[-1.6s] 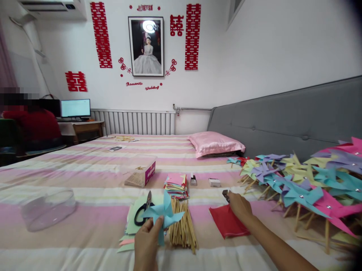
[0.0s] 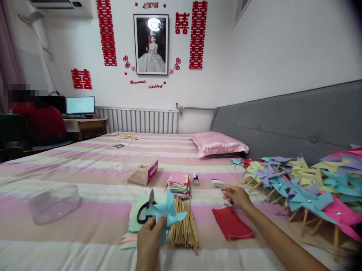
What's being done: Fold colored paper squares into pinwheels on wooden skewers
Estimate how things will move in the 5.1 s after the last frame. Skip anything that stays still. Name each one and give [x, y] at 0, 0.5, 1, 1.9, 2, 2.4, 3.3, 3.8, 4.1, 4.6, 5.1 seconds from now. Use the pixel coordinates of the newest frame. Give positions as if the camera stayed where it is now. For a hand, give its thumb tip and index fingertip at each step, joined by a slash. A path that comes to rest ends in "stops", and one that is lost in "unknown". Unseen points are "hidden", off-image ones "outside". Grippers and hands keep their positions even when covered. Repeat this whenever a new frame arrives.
light blue paper pinwheel: [167, 214] [171, 220] [180, 220] [183, 224] [183, 224] [184, 224] [184, 225] [186, 229] [192, 231] [197, 235] [196, 235]
silver thumbtack: hidden hidden hidden hidden hidden hidden hidden [211, 228] [202, 243] stops
left hand: [167, 213]/[167, 215] [171, 220]/[171, 225] [180, 221]/[179, 226] [183, 225]/[183, 230] [184, 225]/[183, 231] [185, 225]/[184, 231] [185, 226]/[184, 232] [188, 228]/[188, 235] [195, 233]/[194, 242] [201, 238]/[200, 247] [201, 239]/[199, 248]
right hand: [221, 191]/[221, 191] [210, 231]/[202, 222] [214, 235]/[209, 232] [220, 233]/[215, 237] [219, 233]/[215, 238] [219, 236]/[212, 238] [221, 241]/[212, 241] [215, 229]/[213, 232] [204, 244]/[203, 248] stops

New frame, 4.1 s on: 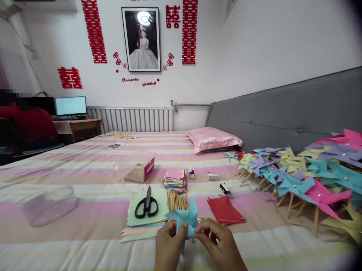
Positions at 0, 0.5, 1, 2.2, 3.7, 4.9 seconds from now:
light blue paper pinwheel: [186, 221] [190, 224] [190, 224] [194, 227] [201, 230] [212, 218]
left hand: [189, 223]/[188, 231] [194, 226]/[193, 234] [194, 227]/[192, 236] [197, 230]/[195, 237] [199, 231]/[196, 236] [174, 216]/[174, 222]
right hand: [196, 232]/[196, 235] [196, 232]/[194, 236] [196, 231]/[196, 236] [198, 229]/[193, 224] [200, 231]/[199, 231] [212, 218]/[211, 221]

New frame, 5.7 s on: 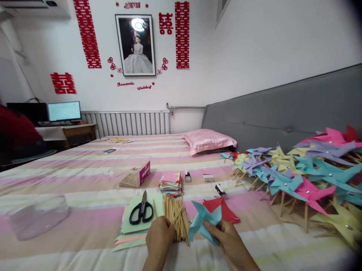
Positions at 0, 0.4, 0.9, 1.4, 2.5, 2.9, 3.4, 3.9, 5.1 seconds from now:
light blue paper pinwheel: [205, 221] [205, 222] [211, 228] [210, 234] [197, 245] [195, 247] [196, 244] [194, 249] [193, 250]
wooden skewer: [176, 218] [174, 216] [193, 228] [195, 229] [189, 235] [191, 235] [191, 235] [190, 237] [193, 239]
left hand: [168, 226]/[171, 229] [169, 222]/[170, 225] [192, 237]/[188, 240] [190, 234]/[188, 242] [188, 235]/[192, 248] [189, 238]/[193, 247] [188, 245]/[193, 246] [189, 243]/[193, 247] [190, 245]/[193, 255]
right hand: [204, 221]/[205, 225] [205, 220]/[206, 225] [210, 231]/[208, 230] [208, 232]/[207, 234] [200, 242]/[197, 238] [200, 243]/[200, 241] [202, 238]/[200, 239] [202, 243]/[202, 243] [202, 244]/[203, 247]

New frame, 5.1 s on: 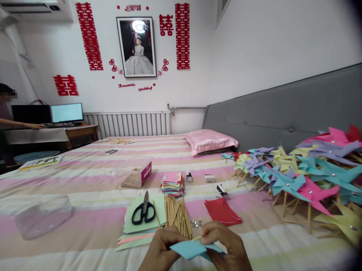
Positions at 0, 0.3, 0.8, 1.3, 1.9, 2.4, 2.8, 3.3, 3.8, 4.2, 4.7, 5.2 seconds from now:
light blue paper pinwheel: [196, 249] [195, 250] [200, 243] [205, 220] [198, 205] [199, 204] [201, 207] [196, 202] [203, 211] [198, 203] [199, 205] [204, 211]
silver thumbtack: hidden hidden hidden hidden [199, 205] [199, 204] [201, 207] [196, 201] [203, 210] [198, 203] [199, 204] [204, 211]
wooden skewer: [195, 239] [196, 239] [192, 237] [190, 236] [188, 225] [189, 225] [190, 227] [187, 224] [191, 230] [188, 226] [189, 226] [192, 232]
left hand: [192, 244]/[195, 254] [193, 246]/[197, 252] [193, 243]/[193, 262] [186, 239]/[190, 250] [188, 231]/[189, 242] [190, 233]/[193, 242] [190, 234]/[192, 242] [188, 230]/[191, 239] [190, 236]/[193, 244] [190, 232]/[193, 239] [191, 233]/[193, 242] [195, 237]/[195, 246]
right hand: [204, 243]/[205, 246] [204, 245]/[204, 247] [202, 237]/[204, 237] [211, 216]/[212, 210] [213, 215]/[212, 220] [204, 220]/[203, 220] [221, 210]/[222, 208] [203, 224]/[205, 226] [221, 209]/[221, 204] [210, 217]/[212, 212] [213, 213]/[211, 208] [215, 213]/[214, 216]

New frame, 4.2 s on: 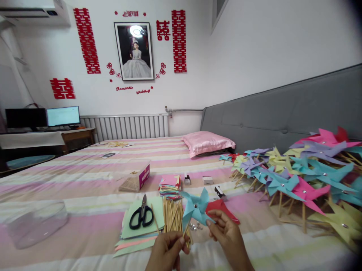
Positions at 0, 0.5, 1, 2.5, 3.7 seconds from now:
light blue paper pinwheel: [196, 206] [197, 208] [202, 214] [208, 220] [197, 206]
silver thumbtack: [196, 205] [197, 207] [202, 213] hidden [197, 206]
wooden skewer: [186, 229] [187, 229] [190, 235] [197, 240] [193, 227]
left hand: [188, 235]/[191, 242] [189, 236]/[190, 245] [192, 240]/[193, 250] [197, 249]/[201, 260] [198, 238]/[203, 244]
right hand: [207, 219]/[209, 215] [210, 216]/[209, 210] [212, 216]/[211, 218] [209, 218]/[207, 221] [192, 231]/[190, 242]

